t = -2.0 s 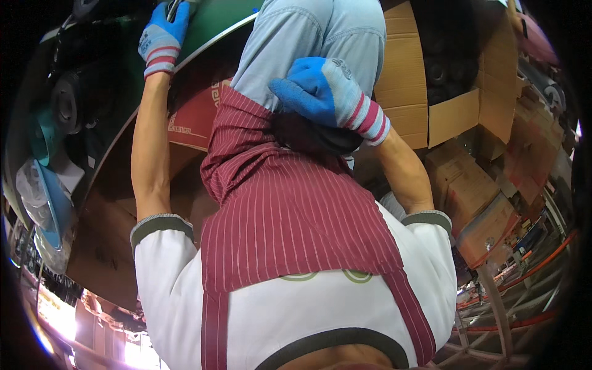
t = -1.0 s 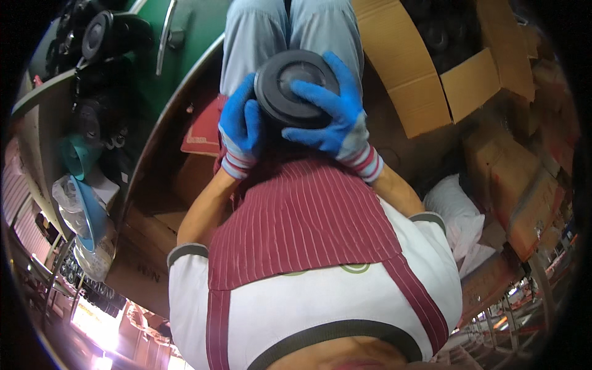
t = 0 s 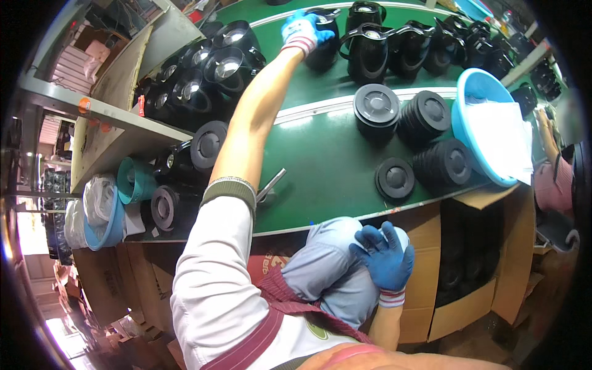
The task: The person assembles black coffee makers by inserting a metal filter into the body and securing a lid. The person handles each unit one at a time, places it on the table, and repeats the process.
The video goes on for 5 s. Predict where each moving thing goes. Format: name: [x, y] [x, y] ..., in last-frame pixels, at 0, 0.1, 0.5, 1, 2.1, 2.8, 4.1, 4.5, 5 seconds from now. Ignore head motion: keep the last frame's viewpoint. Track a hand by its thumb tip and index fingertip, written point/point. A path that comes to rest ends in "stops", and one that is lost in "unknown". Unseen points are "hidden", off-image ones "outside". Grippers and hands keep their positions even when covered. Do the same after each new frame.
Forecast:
black coffee pot: [238, 39] [238, 39] [247, 38] [273, 126] [289, 217] [284, 257] [299, 321] [285, 327] [295, 300]
round black lid: [395, 178] [395, 178] [395, 178] hidden [392, 172] [330, 267] [365, 314] [370, 299] [374, 284]
left hand: [331, 33]/[318, 17] [329, 26]/[320, 13] [250, 30]/[247, 28] [225, 117]/[233, 105] [269, 223]/[277, 209] [263, 231]/[273, 218] [289, 268]/[292, 247] [293, 297]/[314, 256] [272, 268]/[277, 243]
right hand: [415, 247]/[384, 223] [409, 247]/[377, 225] [408, 247]/[377, 223] [337, 190]/[349, 142] [391, 191]/[394, 149] [317, 311]/[335, 236] [355, 344]/[384, 305] outside/[328, 352] [367, 308]/[382, 269]

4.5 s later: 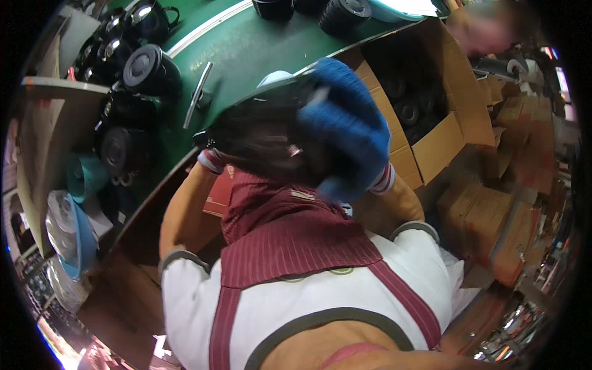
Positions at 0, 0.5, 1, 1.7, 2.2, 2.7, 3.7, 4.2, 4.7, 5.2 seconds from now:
black coffee pot: [266, 131] [263, 112] [261, 123] [263, 117] [280, 114] [262, 45] outside outside stops
black coffee pot: [148, 21] [148, 21] [148, 21] [148, 21] [148, 21] [148, 21] [148, 21] [150, 17] [230, 21] [211, 93]
round black lid: [334, 99] [332, 99] [320, 107] [310, 108] [325, 112] [314, 63] hidden hidden hidden hidden
left hand: [264, 140]/[263, 98] [228, 106]/[223, 80] [242, 136]/[230, 107] [236, 126]/[237, 108] [229, 112]/[227, 91] [219, 54]/[228, 38] [247, 8]/[246, 0] [150, 13]/[150, 13] [221, 53]/[236, 34] [214, 127]/[210, 107]
right hand: [326, 175]/[320, 94] [336, 105]/[328, 71] [334, 122]/[323, 74] [322, 153]/[313, 75] [324, 144]/[325, 76] [324, 80]/[317, 59] [326, 81]/[305, 75] [319, 77]/[299, 74] [250, 46]/[239, 24] [245, 121]/[249, 96]

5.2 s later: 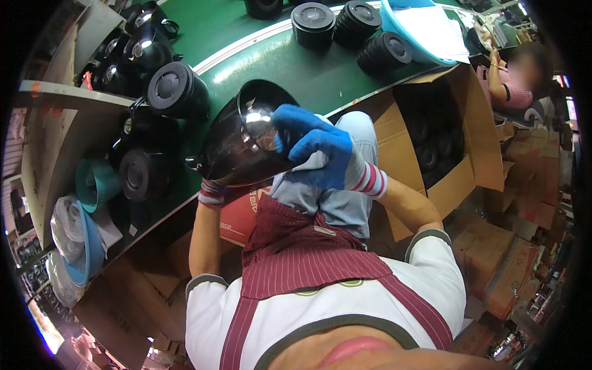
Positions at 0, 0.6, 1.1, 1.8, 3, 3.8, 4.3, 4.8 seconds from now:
black coffee pot: [248, 134] [248, 139] [262, 151] [280, 169] [301, 175] [298, 166] [291, 162] [288, 164]
round black lid: [313, 17] [303, 25] [306, 137] [343, 156] [372, 179] [361, 150] [354, 154] [355, 168]
left hand: [242, 161]/[240, 139] [244, 162]/[241, 142] [244, 159]/[244, 137] [250, 179]/[249, 158] [259, 182]/[255, 151] [268, 167]/[268, 141] [240, 169]/[245, 142] [254, 169]/[257, 146]
right hand: [291, 180]/[300, 158] [289, 27]/outside [304, 188]/[303, 96] [347, 183]/[346, 119] [380, 196]/[364, 137] [360, 160]/[354, 123] [359, 182]/[377, 122] [357, 215]/[369, 137]

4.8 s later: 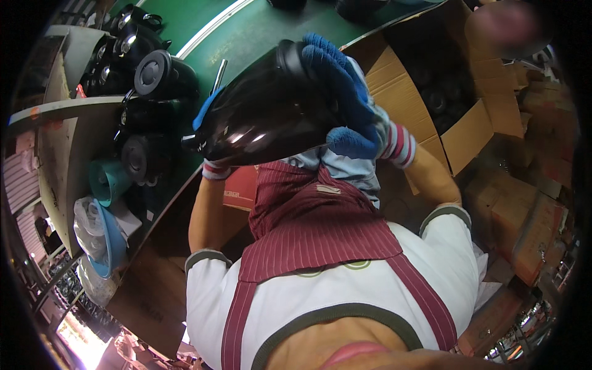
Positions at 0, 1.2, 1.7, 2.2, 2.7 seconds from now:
black coffee pot: [261, 109] [286, 121] [298, 113] [250, 38] outside
round black lid: [310, 91] [348, 121] [377, 109] [321, 30] hidden
left hand: [239, 125]/[241, 104] [249, 135]/[253, 108] [205, 115]/[216, 76] [212, 34]/[188, 15] outside
right hand: [329, 145]/[318, 56] [336, 170]/[336, 83] [347, 170]/[370, 73] [328, 59]/[307, 46] [332, 54]/[305, 48]

